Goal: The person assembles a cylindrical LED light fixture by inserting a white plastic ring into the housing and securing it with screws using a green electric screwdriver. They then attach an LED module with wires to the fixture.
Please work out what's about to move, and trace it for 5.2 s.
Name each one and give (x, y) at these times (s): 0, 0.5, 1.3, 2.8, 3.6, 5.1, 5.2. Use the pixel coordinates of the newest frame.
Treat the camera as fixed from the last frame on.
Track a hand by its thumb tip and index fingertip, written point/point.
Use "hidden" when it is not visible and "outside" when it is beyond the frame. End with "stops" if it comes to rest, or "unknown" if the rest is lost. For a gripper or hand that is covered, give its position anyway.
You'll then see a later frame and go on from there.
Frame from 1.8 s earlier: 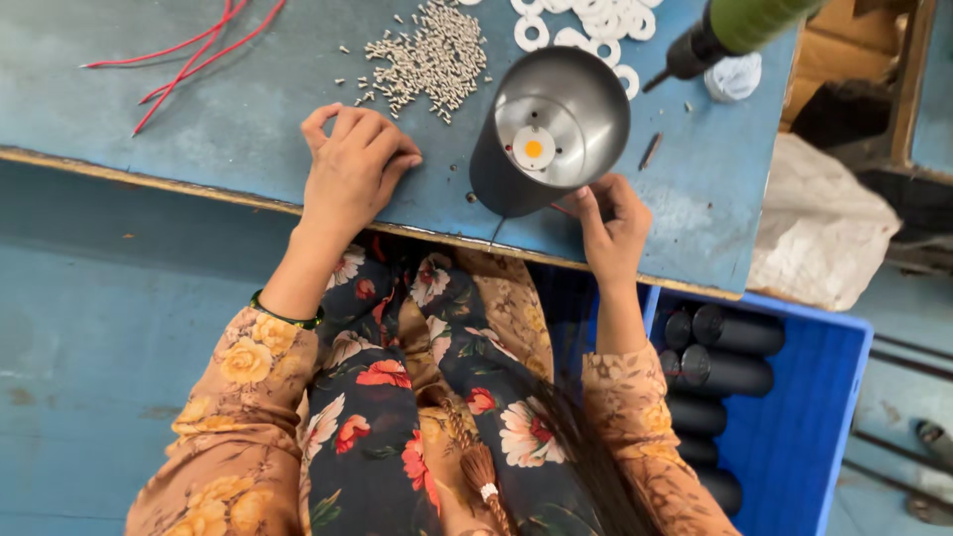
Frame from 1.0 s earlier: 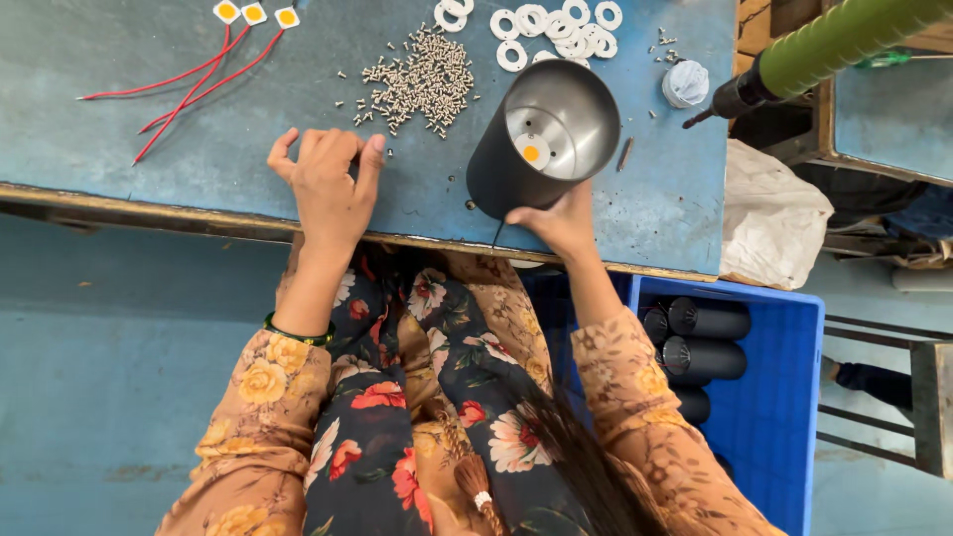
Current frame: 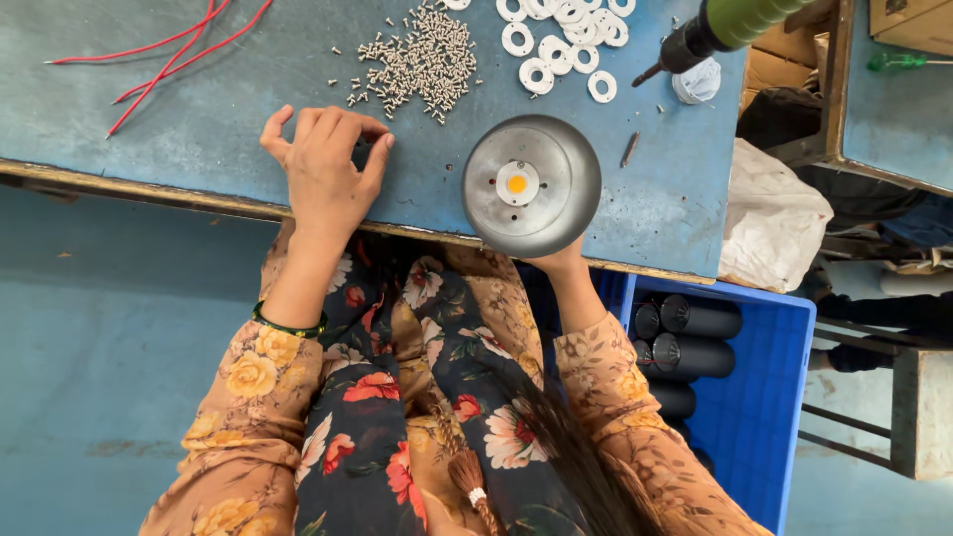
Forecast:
black cylindrical lamp housing: (530, 185) (537, 167) (537, 200) (560, 193) (557, 206) stops
left hand: (389, 137)/(381, 135) (372, 123)/(364, 124) (396, 134)/(387, 133) unknown
right hand: (492, 226)/(534, 164) (500, 236)/(533, 180) (497, 269)/(513, 211) (511, 267)/(520, 228) (514, 272)/(513, 231) (520, 272)/(524, 223) (519, 274)/(523, 224)

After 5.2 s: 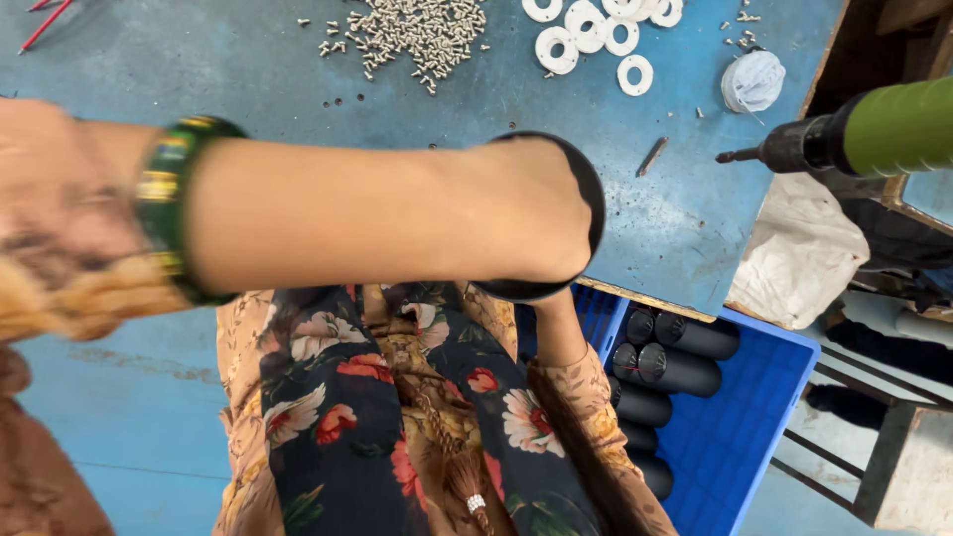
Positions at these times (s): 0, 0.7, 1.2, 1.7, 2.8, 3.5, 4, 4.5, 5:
black cylindrical lamp housing: (532, 217) (521, 189) (479, 163) (479, 163) (479, 163) (479, 163) (479, 163) (503, 153) (517, 203)
green electric screwdriver: (871, 132) (871, 132) (871, 132) hidden (686, 508) (687, 496) (715, 506) (757, 379) (752, 318)
small metal screw: hidden hidden hidden hidden (492, 320) (491, 317) (501, 270) (517, 202) (529, 225)
left hand: (500, 246)/(506, 232) (338, 146)/(330, 130) (348, 133)/(348, 123) (338, 140)/(341, 129) (471, 324)/(490, 309) (467, 317)/(488, 305) (475, 347)/(483, 299) (479, 241)/(466, 21) (494, 296)/(459, 117)
right hand: (483, 275)/(496, 220) (475, 261)/(504, 206) (558, 204)/(644, 160) unknown

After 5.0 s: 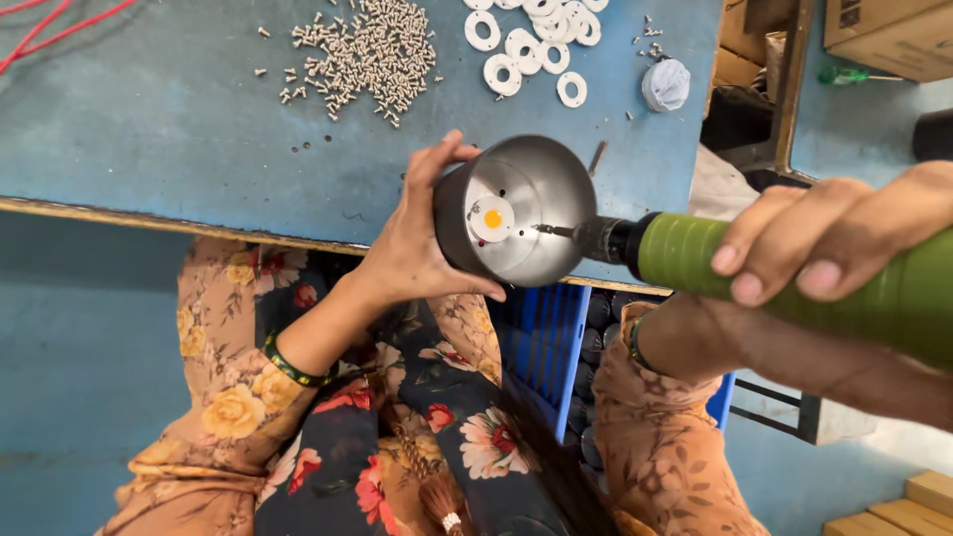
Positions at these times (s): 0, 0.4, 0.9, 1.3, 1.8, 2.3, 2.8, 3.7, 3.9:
black cylindrical lamp housing: (515, 210) (527, 217) (529, 218) (535, 219) (534, 218) (537, 224) (531, 214) (516, 202) (516, 202)
green electric screwdriver: (774, 271) (743, 267) (730, 271) (715, 251) (699, 221) (706, 232) (729, 234) (785, 138) (794, 122)
small metal screw: (538, 228) (518, 223) (514, 225) (511, 219) (495, 211) (506, 213) (511, 224) hidden hidden
left hand: (503, 300)/(453, 138) (507, 285)/(472, 151) (507, 285)/(473, 152) (510, 282)/(476, 147) (509, 283)/(476, 147) (510, 283)/(475, 148) (505, 286)/(474, 153) (471, 225)/(434, 74) (489, 209)/(523, 97)
right hand: outside/(854, 280) (943, 413)/(796, 279) (932, 424)/(793, 279) (915, 384)/(764, 258) (810, 283)/(739, 224) (847, 289)/(750, 234) outside/(765, 221) unknown

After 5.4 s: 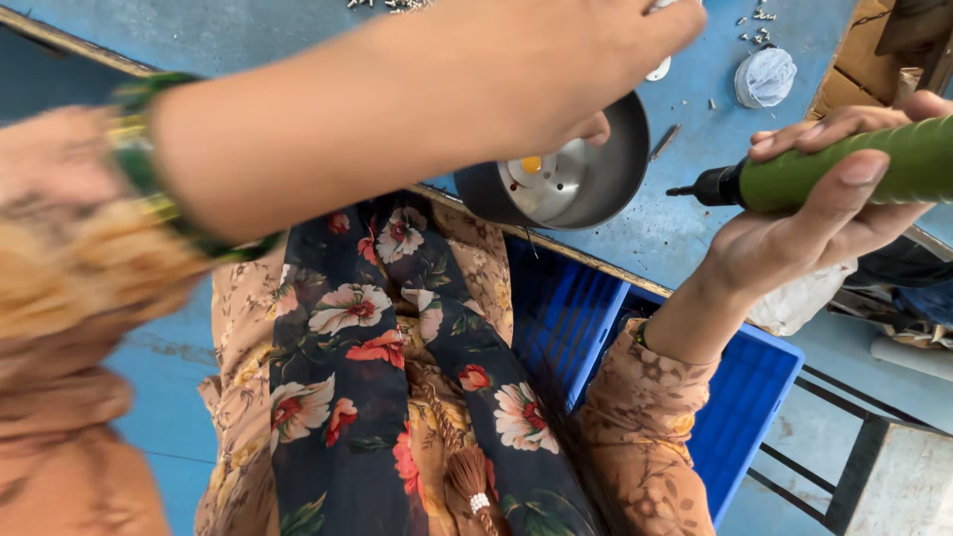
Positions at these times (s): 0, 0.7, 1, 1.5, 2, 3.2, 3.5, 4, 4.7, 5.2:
black cylindrical lamp housing: (554, 167) (554, 159) (562, 161) (572, 131) (574, 129) (584, 129) (587, 130) (586, 129) (530, 79) (530, 79)
green electric screwdriver: (834, 170) (833, 182) (834, 168) (832, 179) (869, 200) (820, 133) (813, 126) (818, 116) outside outside
left hand: (603, 115)/(676, 27) (469, 269)/(585, 148) (484, 246)/(592, 147) (491, 195)/(555, 114) (503, 230)/(619, 88) (530, 212)/(586, 96) (528, 212)/(588, 94) (529, 217)/(587, 96) (946, 157)/outside (887, 193)/outside
right hand: (864, 164)/(911, 119) (819, 176)/(861, 136) (817, 165)/(860, 122) (817, 181)/(857, 142) (926, 216)/(936, 178) (915, 136)/(870, 84) (879, 123)/(841, 77) (817, 93)/(823, 58) (737, 84)/(747, 73) (755, 71)/(762, 68)

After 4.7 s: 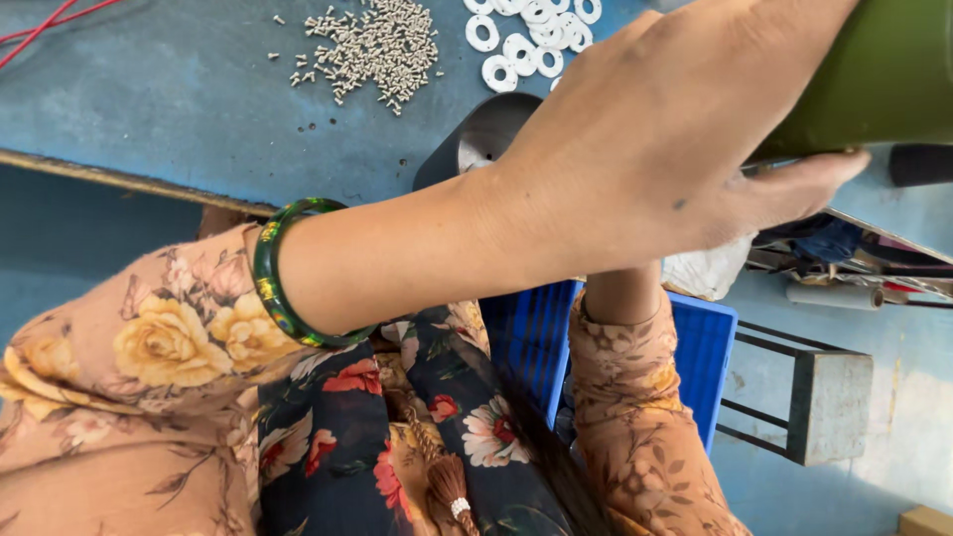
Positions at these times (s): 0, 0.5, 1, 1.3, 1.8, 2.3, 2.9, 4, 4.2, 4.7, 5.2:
black cylindrical lamp housing: (484, 137) (484, 137) (484, 137) (517, 147) (513, 162) (522, 208) (527, 191) (529, 210) (532, 215) stops
green electric screwdriver: (856, 89) (839, 94) (745, 134) (739, 128) (745, 141) (820, 278) (796, 296) (789, 275) (822, 293) (758, 282) (756, 277)
left hand: (794, 162)/(839, 16) (764, 193)/(819, 12) (495, 271)/(533, 71) (502, 243)/(520, 59) (499, 249)/(507, 79) (472, 281)/(562, 121) (489, 262)/(546, 153) (488, 296)/(562, 147) (504, 298)/(558, 152) (511, 303)/(546, 153) (518, 304)/(552, 153)
right hand: (647, 126)/(651, 114) (657, 115)/(660, 109) (670, 115)/(672, 105) (648, 109)/(662, 93) (671, 118)/(684, 106) outside/(867, 275) (927, 355)/(838, 283) outside/(901, 305) outside outside/(874, 212) outside/(863, 204)

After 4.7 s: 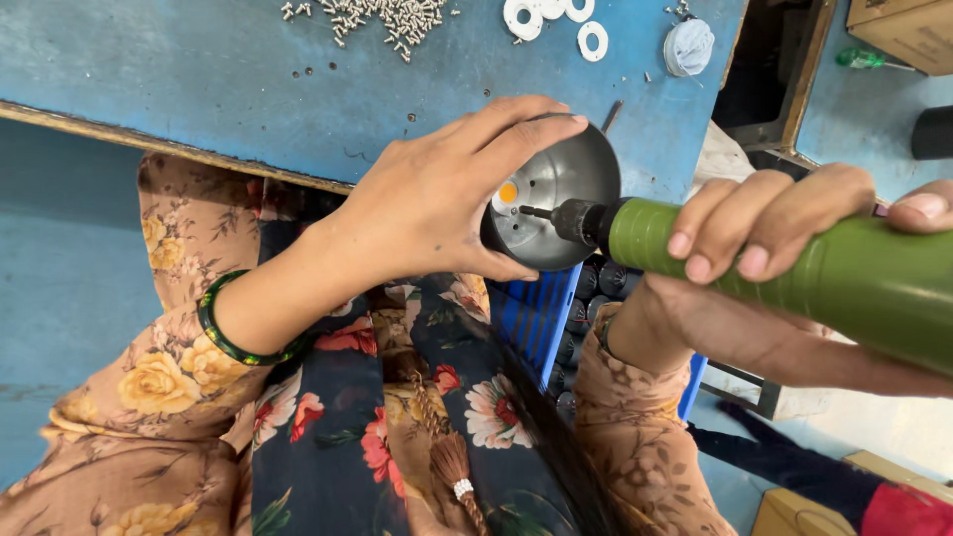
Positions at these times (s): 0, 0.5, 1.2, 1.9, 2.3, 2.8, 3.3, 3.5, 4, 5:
green electric screwdriver: (774, 265) (773, 260) (770, 264) (762, 208) (762, 201) (761, 188) (843, 242) (822, 207) (784, 103) (784, 103)
left hand: (524, 275)/(576, 123) (532, 277)/(583, 123) (533, 281)/(584, 125) (528, 278)/(586, 126) (533, 277)/(591, 124) (535, 278)/(588, 123) (527, 272)/(594, 114) (534, 235)/(575, 164) (499, 188)/(507, 183) (526, 184)/(544, 161)
right hand: outside/(916, 210) outside/(905, 201) outside/(896, 212) outside/(841, 138) outside/(881, 104) outside/(870, 95) outside (907, 232)/(935, 148) (658, 184)/(701, 157) (654, 148)/(691, 115)

